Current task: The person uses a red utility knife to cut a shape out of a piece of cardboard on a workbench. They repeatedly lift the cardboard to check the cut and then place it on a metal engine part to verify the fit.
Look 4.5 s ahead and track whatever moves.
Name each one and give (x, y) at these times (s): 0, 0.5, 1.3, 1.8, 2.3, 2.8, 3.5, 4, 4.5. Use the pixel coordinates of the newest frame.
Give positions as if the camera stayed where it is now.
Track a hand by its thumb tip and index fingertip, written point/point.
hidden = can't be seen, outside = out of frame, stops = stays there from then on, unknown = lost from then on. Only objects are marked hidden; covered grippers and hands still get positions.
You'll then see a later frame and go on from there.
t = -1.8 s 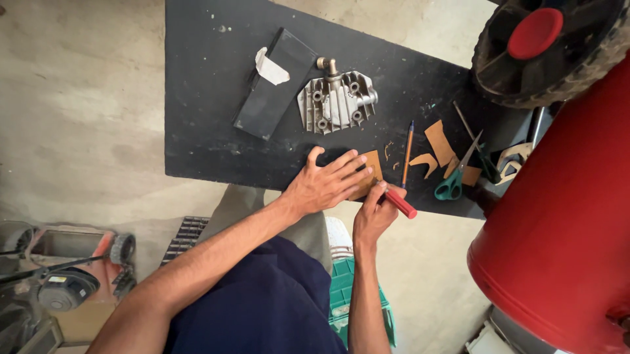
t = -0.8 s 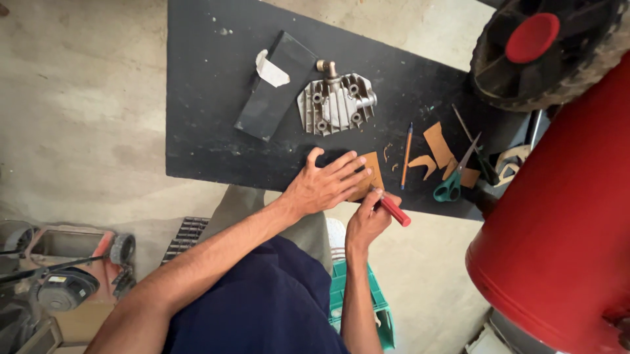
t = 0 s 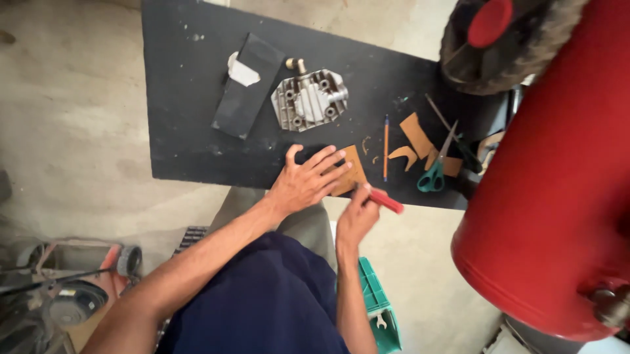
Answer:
red utility knife: (384, 200) (416, 160) (433, 170) stops
square cardboard piece with cutout: (348, 170) (350, 175) (403, 261) (340, 304) (336, 321) (413, 350) (410, 345) (365, 320) (375, 341)
left hand: (339, 180)/(351, 165) (353, 181)/(351, 157) (468, 304)/(443, 282) outside/(364, 314) outside/(353, 320) outside outside outside/(348, 348) outside
right hand: (367, 185)/(360, 191) (406, 173)/(407, 186) (448, 253)/(435, 245) (395, 329)/(388, 307) (400, 325)/(384, 320) outside/(433, 349) outside/(458, 336) outside/(399, 304) outside/(422, 349)

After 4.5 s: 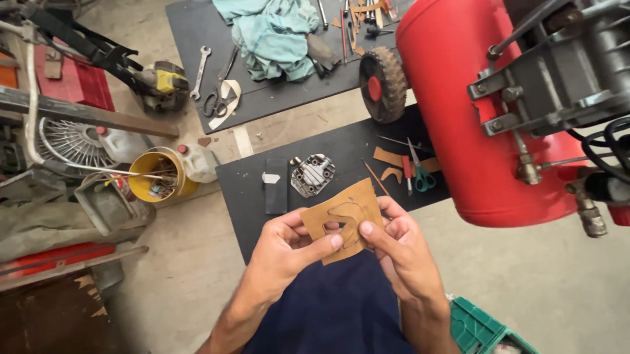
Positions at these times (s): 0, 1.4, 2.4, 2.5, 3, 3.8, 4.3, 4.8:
square cardboard piece with cutout: (345, 220) (374, 208) (370, 219) (371, 219) (370, 223) (373, 226) (370, 223) (365, 229)
left hand: (340, 241)/(339, 221) (369, 225)/(357, 209) (384, 222)/(380, 218) (385, 223)/(381, 217) (384, 230)/(373, 237) (390, 234)/(391, 236) (386, 231)/(379, 243) (380, 239)/(375, 229)
right hand: (362, 227)/(365, 212) (380, 225)/(397, 204) (401, 224)/(386, 220) (401, 225)/(387, 217) (395, 239)/(395, 232) (404, 235)/(380, 226) (400, 231)/(374, 218) (394, 229)/(392, 220)

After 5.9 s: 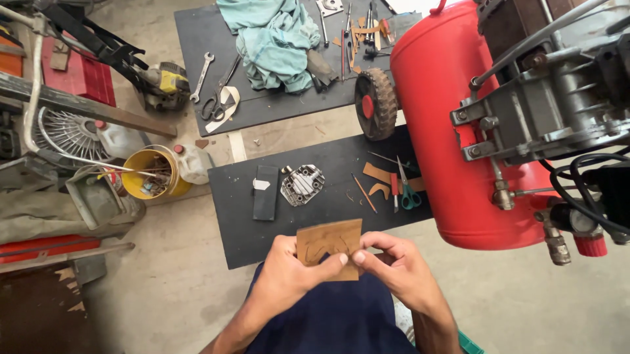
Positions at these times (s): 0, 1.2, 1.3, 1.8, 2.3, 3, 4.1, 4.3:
square cardboard piece with cutout: (330, 249) (327, 241) (327, 241) (333, 245) (354, 249) (357, 260) (365, 252) (367, 257)
left hand: (343, 257)/(331, 263) (341, 246)/(331, 258) (343, 245)/(334, 257) (337, 250)/(342, 243) (330, 243)/(331, 240) (341, 256)/(345, 253) (345, 248)/(344, 246) (347, 257)/(346, 258)
right hand: (354, 253)/(358, 263) (348, 247)/(346, 246) (349, 247)/(346, 246) (361, 238)/(358, 237) (349, 245)/(359, 229) (352, 257)/(369, 245) (356, 249)/(385, 237) (355, 259)/(387, 238)

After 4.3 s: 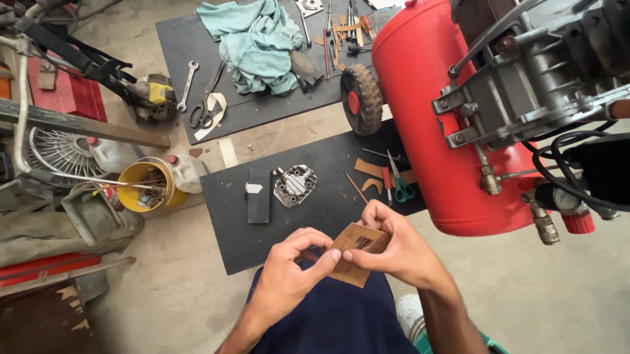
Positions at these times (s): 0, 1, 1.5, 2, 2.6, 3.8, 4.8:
square cardboard piece with cutout: (356, 252) (356, 243) (351, 237) (349, 235) (352, 243) (354, 239) (339, 227)
left hand: (336, 253)/(336, 254) (340, 247)/(347, 247) (337, 242)/(340, 241) (330, 234)/(331, 238) (332, 237)/(340, 243) (334, 242)/(345, 236) (323, 239)/(322, 240)
right hand: (345, 255)/(375, 231) (349, 250)/(370, 231) (345, 240)/(359, 222) (344, 238)/(365, 215) (345, 244)/(377, 230) (343, 244)/(372, 233) (339, 233)/(352, 215)

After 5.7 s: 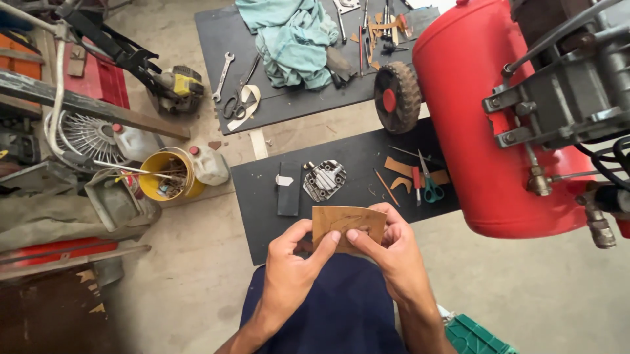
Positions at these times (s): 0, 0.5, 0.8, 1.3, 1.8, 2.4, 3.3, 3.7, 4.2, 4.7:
square cardboard piece with cutout: (348, 228) (372, 221) (390, 220) (385, 226) (379, 227) (394, 217) (395, 239) (380, 217) (358, 207) (355, 204)
left hand: (334, 235)/(334, 231) (380, 235)/(374, 219) (396, 214)/(390, 198) (396, 215)/(386, 210) (388, 218)/(379, 206) (388, 216)/(389, 211) (383, 220)/(391, 226) (377, 207)/(376, 204) (363, 199)/(366, 192) (360, 219)/(362, 208)
right hand: (349, 234)/(363, 221) (389, 214)/(389, 203) (404, 212)/(400, 200) (409, 217)/(433, 212) (403, 218)/(421, 209) (395, 220)/(409, 204) (397, 225)/(416, 218) (388, 218)/(395, 207) (409, 198)/(410, 194) (409, 190)/(417, 187)

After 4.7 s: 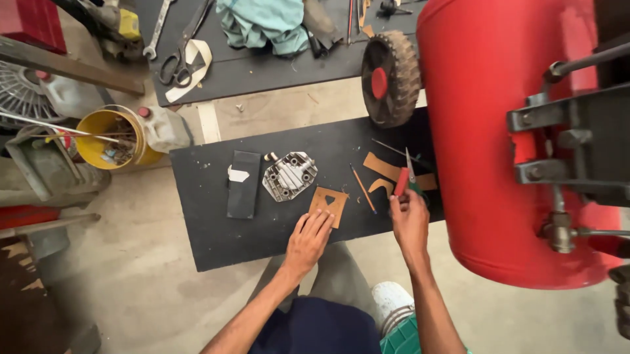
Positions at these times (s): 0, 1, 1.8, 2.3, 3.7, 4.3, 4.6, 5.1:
red utility knife: (401, 184) (357, 206) (355, 206) (357, 207) (347, 227) (357, 220) (364, 211) (366, 217)
left hand: (331, 228)/(334, 216) (330, 224)/(329, 209) (326, 223)/(329, 207) (326, 224)/(329, 207) (316, 220)/(321, 213) (320, 217)/(321, 213) (325, 219)/(325, 213) (325, 219)/(327, 213)
right hand: (391, 197)/(401, 192) (346, 205)/(344, 203) (345, 206)/(342, 205) (346, 206)/(346, 206) (345, 216)/(344, 215) (348, 207)/(339, 218) (351, 208)/(342, 215) (349, 216)/(347, 211)

